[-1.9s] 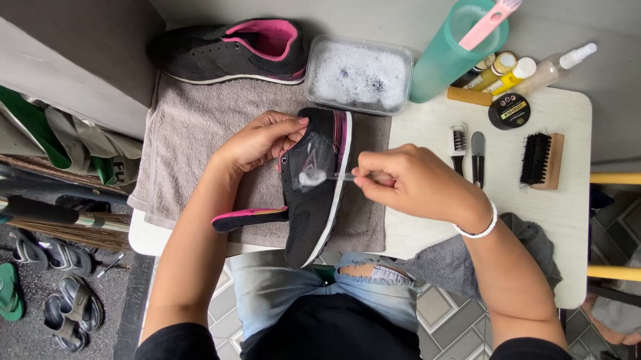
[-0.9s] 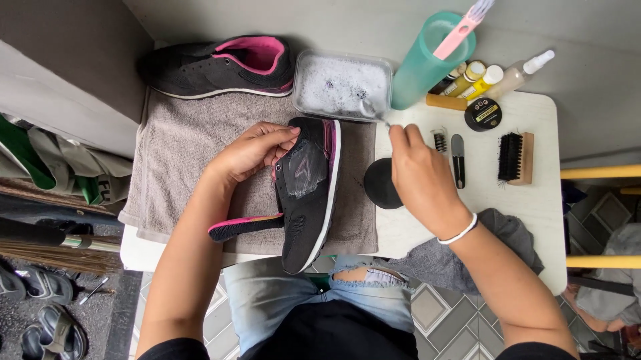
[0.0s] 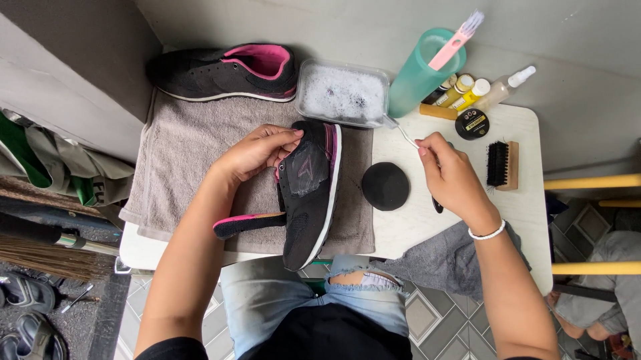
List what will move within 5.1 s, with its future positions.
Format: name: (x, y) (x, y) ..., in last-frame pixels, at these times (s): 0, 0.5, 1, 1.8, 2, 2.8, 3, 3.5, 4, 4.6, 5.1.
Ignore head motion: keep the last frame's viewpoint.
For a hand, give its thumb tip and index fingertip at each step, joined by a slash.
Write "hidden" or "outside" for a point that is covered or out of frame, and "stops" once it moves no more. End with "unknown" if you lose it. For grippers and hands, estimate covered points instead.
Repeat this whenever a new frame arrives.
clear toothbrush: (413, 142) (424, 130) (430, 133) (383, 106) (380, 106) (380, 125) (352, 157) (348, 172) (359, 157) (366, 167) (369, 169)
right hand: (423, 149)/(419, 148) (437, 143)/(426, 136) (442, 142)/(434, 139) (399, 111)/(391, 120) (398, 113)/(391, 122) (385, 132)/(372, 120) (365, 160)/(355, 157) (365, 175)/(366, 181) (369, 160)/(368, 165) (381, 166)/(381, 174) (386, 170)/(386, 177)

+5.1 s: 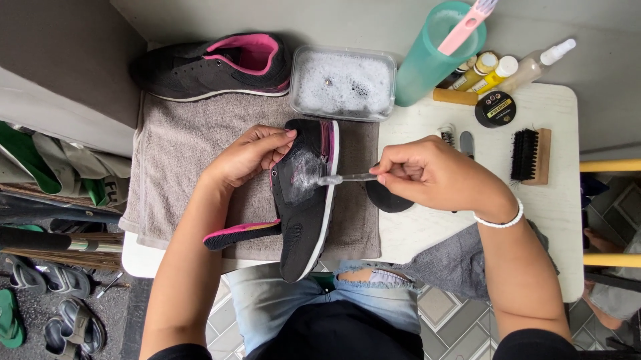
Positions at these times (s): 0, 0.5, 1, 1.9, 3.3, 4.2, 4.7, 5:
clear toothbrush: (367, 177) (353, 169) (339, 176) (321, 183) (323, 172) (321, 178) (325, 196) (330, 188)
right hand: (386, 178)/(385, 186) (369, 172)/(368, 181) (356, 171)/(356, 180) (335, 185)/(338, 191) (331, 178)/(335, 182) (339, 179)/(344, 185) (339, 194)/(343, 202) (345, 189)/(347, 195)

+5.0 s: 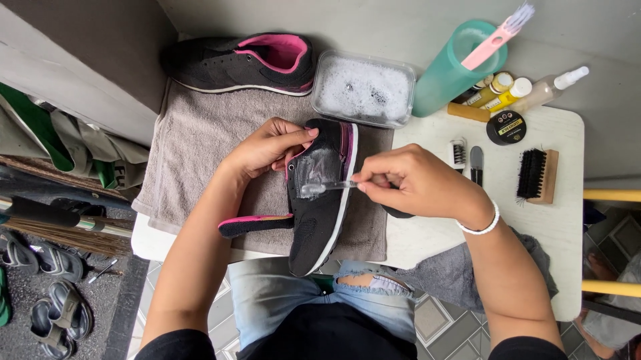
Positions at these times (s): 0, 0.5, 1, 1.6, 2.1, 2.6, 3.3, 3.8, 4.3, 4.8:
clear toothbrush: (351, 185) (361, 156) (366, 176) (374, 171) (382, 156) (374, 150) (363, 157) (354, 175) (352, 172) (345, 165)
right hand: (365, 186)/(367, 193) (374, 161)/(375, 166) (378, 178)/(378, 183) (384, 172)/(384, 176) (394, 157)/(393, 162) (384, 155)/(384, 157) (375, 164)/(374, 165) (369, 177)/(369, 183) (363, 176)/(366, 182) (356, 170)/(362, 175)

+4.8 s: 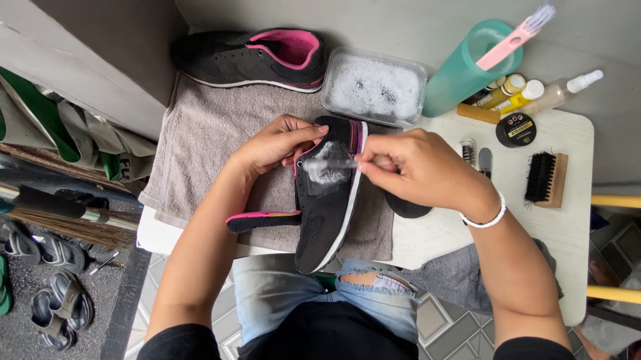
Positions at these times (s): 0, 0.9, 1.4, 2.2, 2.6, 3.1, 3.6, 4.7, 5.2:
clear toothbrush: (357, 163) (358, 181) (359, 174) (365, 180) (368, 171) (374, 168) (379, 156) (398, 165) (389, 171)
right hand: (368, 169)/(374, 173) (374, 186)/(381, 193) (371, 179)/(378, 183) (379, 182)/(381, 190) (383, 174)/(382, 182) (387, 172)/(388, 176) (392, 160)/(391, 163) (411, 169)/(420, 177) (404, 175)/(408, 184)

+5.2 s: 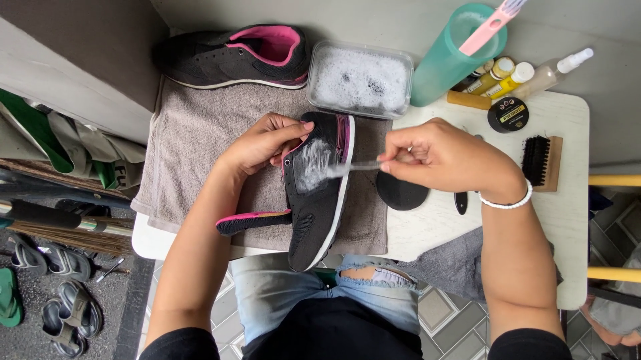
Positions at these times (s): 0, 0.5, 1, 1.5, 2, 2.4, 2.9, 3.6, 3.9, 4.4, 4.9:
clear toothbrush: (375, 165) (367, 161) (360, 152) (351, 148) (345, 152) (345, 158) (352, 151) (346, 176) (357, 153) (364, 148) (373, 137)
right hand: (391, 168)/(394, 177) (382, 163)/(384, 167) (373, 157)/(376, 164) (366, 156)/(367, 159) (357, 160)/(360, 165) (362, 163)/(366, 169) (370, 155)/(373, 160) (360, 180)/(362, 189) (374, 156)/(375, 160) (375, 151)/(375, 154) (384, 141)/(382, 141)

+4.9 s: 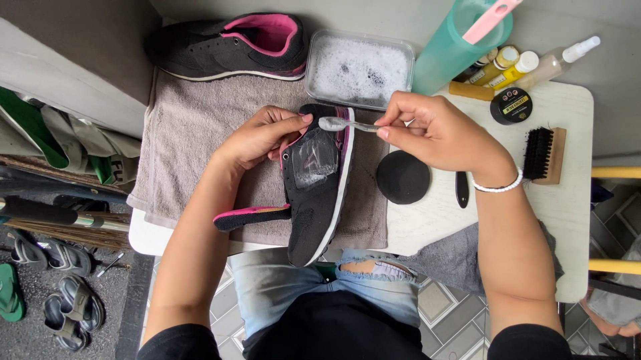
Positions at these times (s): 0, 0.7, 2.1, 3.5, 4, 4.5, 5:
clear toothbrush: (373, 129) (354, 160) (343, 154) (344, 163) (341, 169) (342, 178) (345, 163)
right hand: (385, 133)/(382, 133) (369, 163)/(371, 173) (360, 157)/(365, 165) (360, 166)/(362, 172) (357, 172)/(359, 178) (361, 179)/(361, 186) (363, 166)/(360, 172)

